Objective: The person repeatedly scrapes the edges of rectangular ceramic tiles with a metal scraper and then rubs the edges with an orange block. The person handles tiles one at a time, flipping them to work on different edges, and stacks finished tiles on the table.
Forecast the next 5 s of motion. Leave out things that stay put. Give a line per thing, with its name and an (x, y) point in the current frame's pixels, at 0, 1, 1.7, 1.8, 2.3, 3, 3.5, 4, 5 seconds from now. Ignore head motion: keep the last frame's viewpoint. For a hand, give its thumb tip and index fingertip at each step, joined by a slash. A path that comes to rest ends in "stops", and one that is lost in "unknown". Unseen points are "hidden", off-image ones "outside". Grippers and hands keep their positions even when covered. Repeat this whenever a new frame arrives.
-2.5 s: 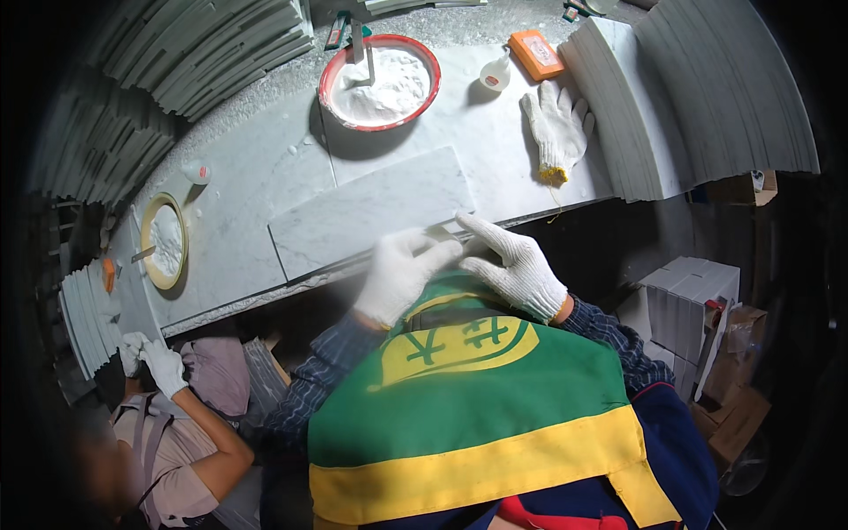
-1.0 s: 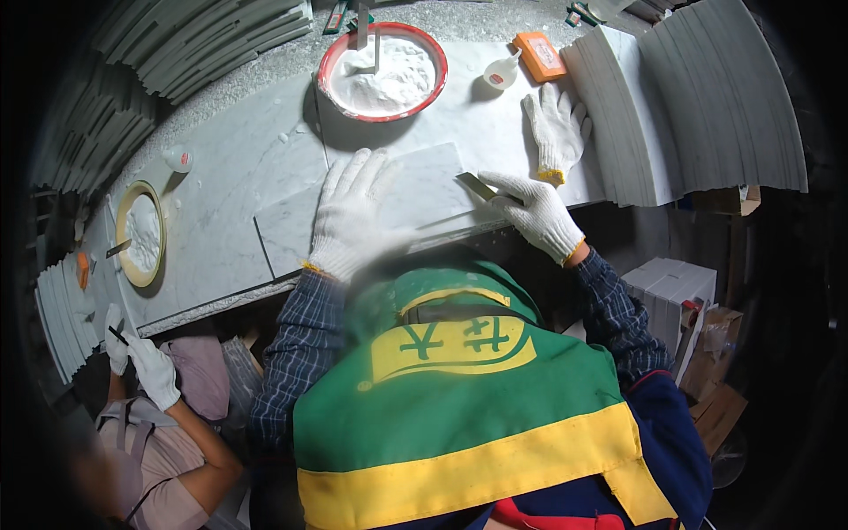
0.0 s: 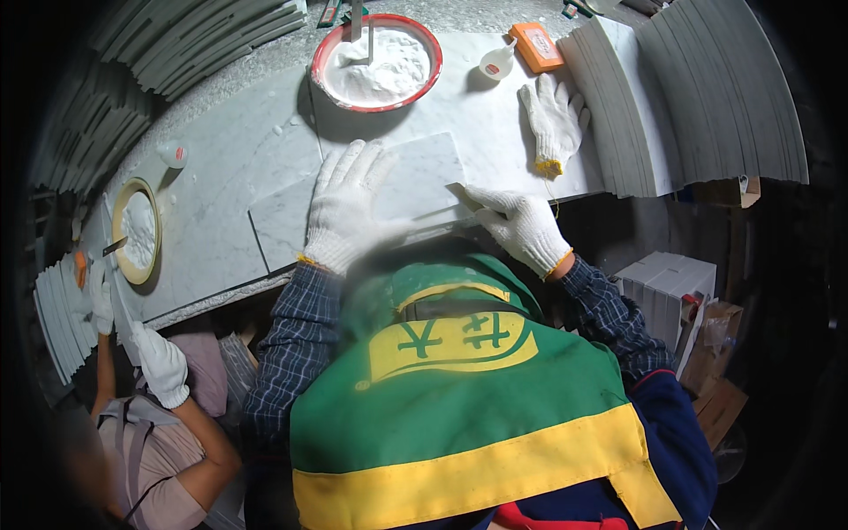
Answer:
rectangular white marble-patterned tile: (360, 199) (360, 200) (360, 201) (360, 200) (360, 201) (360, 200) (359, 199) (362, 203) (379, 209)
flat metal scraper blade: (465, 197) (462, 199) (463, 201) (461, 200) (459, 201) (447, 199) (494, 203) (469, 194) (485, 141)
left hand: (406, 224)/(388, 152) (404, 224)/(389, 153) (405, 223)/(391, 154) (405, 223)/(391, 154) (405, 223)/(391, 155) (403, 225)/(391, 155) (423, 236)/(418, 163) (380, 227)/(379, 161) (402, 233)/(385, 169)
right hand: (484, 218)/(470, 192) (477, 221)/(471, 192) (469, 225)/(468, 192) (468, 226)/(467, 193) (471, 223)/(463, 192) (466, 219)/(455, 188) (499, 231)/(497, 197) (486, 214)/(478, 191) (502, 168)/(497, 146)

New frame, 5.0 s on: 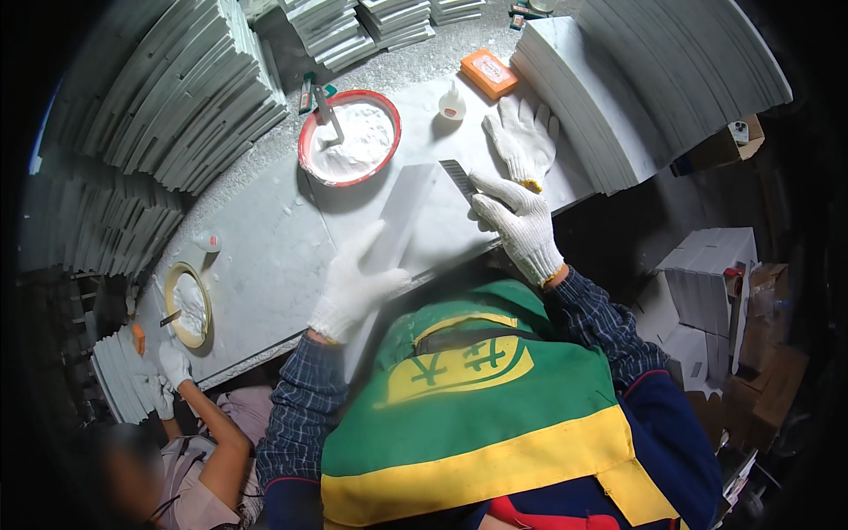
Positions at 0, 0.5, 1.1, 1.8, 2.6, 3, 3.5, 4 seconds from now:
rectangular white marble-patterned tile: (379, 262) (390, 272) (396, 270) (395, 269) (384, 272) (373, 260) (399, 253) (413, 255)
flat metal scraper blade: (460, 180) (434, 183) (434, 187) (401, 257) (442, 164) (377, 148) (378, 164) (378, 164)
orange sanding block: (489, 74) (489, 74) (489, 74) (489, 74) (489, 74) (489, 74) (489, 74) (478, 61)
left hand: (401, 280)/(380, 227) (411, 285)/(391, 238) (414, 292)/(394, 241) (418, 296)/(399, 249) (407, 284)/(382, 229) (399, 273)/(382, 214) (422, 280)/(415, 224) (435, 285)/(432, 231)
right hand: (476, 202)/(471, 182) (449, 209)/(444, 194) (448, 216)/(445, 197) (430, 273)/(423, 251) (467, 178)/(461, 157) (375, 146)/(384, 140) (509, 105)/(515, 93) (478, 76)/(488, 46)

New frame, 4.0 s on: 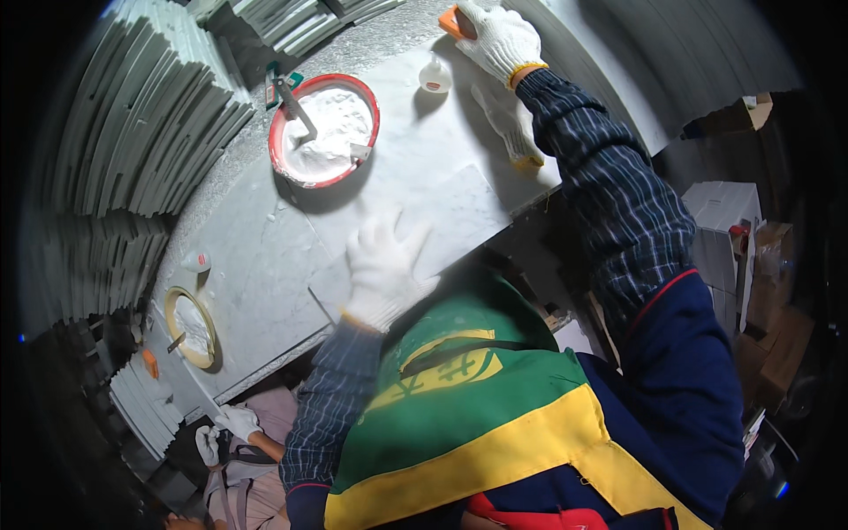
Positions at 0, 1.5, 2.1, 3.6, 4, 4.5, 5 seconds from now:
rectangular white marble-patterned tile: (411, 245) (422, 230) (420, 228) (422, 226) (428, 231) (443, 230) (445, 234)
orange sanding block: (458, 24) (471, 251) (479, 245) (549, 257) (517, 245) (500, 253) (542, 237)
left hand: (437, 272)/(428, 218) (435, 230)/(443, 192) (433, 229)/(441, 190) (484, 290)/(500, 281) (453, 258)/(460, 199) (469, 233)/(484, 198) (474, 237)/(486, 204)
right hand: (460, 40)/(468, 6) (476, 266)/(471, 242) (494, 251)/(501, 222) (529, 267)/(573, 239) (515, 241)/(542, 223) (505, 240)/(533, 230) (538, 232)/(557, 222)

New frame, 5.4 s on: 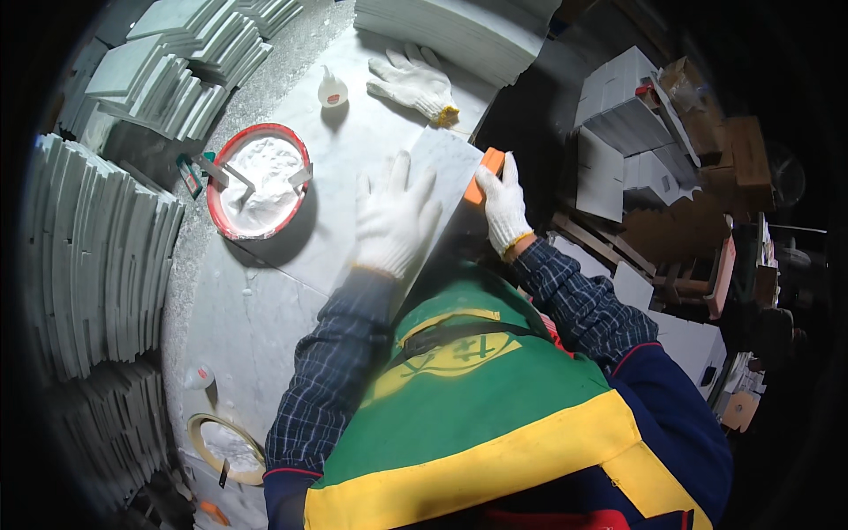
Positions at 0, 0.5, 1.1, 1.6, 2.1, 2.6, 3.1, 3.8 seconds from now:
orange sanding block: (485, 176) (466, 210) (444, 243) (441, 240) (453, 215) (517, 145) (366, 55) (371, 48)
left hand: (434, 205)/(428, 171) (436, 206)/(430, 170) (428, 202)/(426, 169) (424, 202)/(423, 170) (423, 203)/(423, 170) (427, 206)/(421, 172) (427, 261)/(380, 209) (405, 288)/(361, 234)
right hand: (476, 174)/(500, 160) (463, 194)/(493, 177) (455, 249)/(448, 232) (456, 237)/(448, 214) (461, 223)/(455, 198) (505, 164)/(523, 124) (371, 69)/(358, 48) (426, 256)/(402, 242)

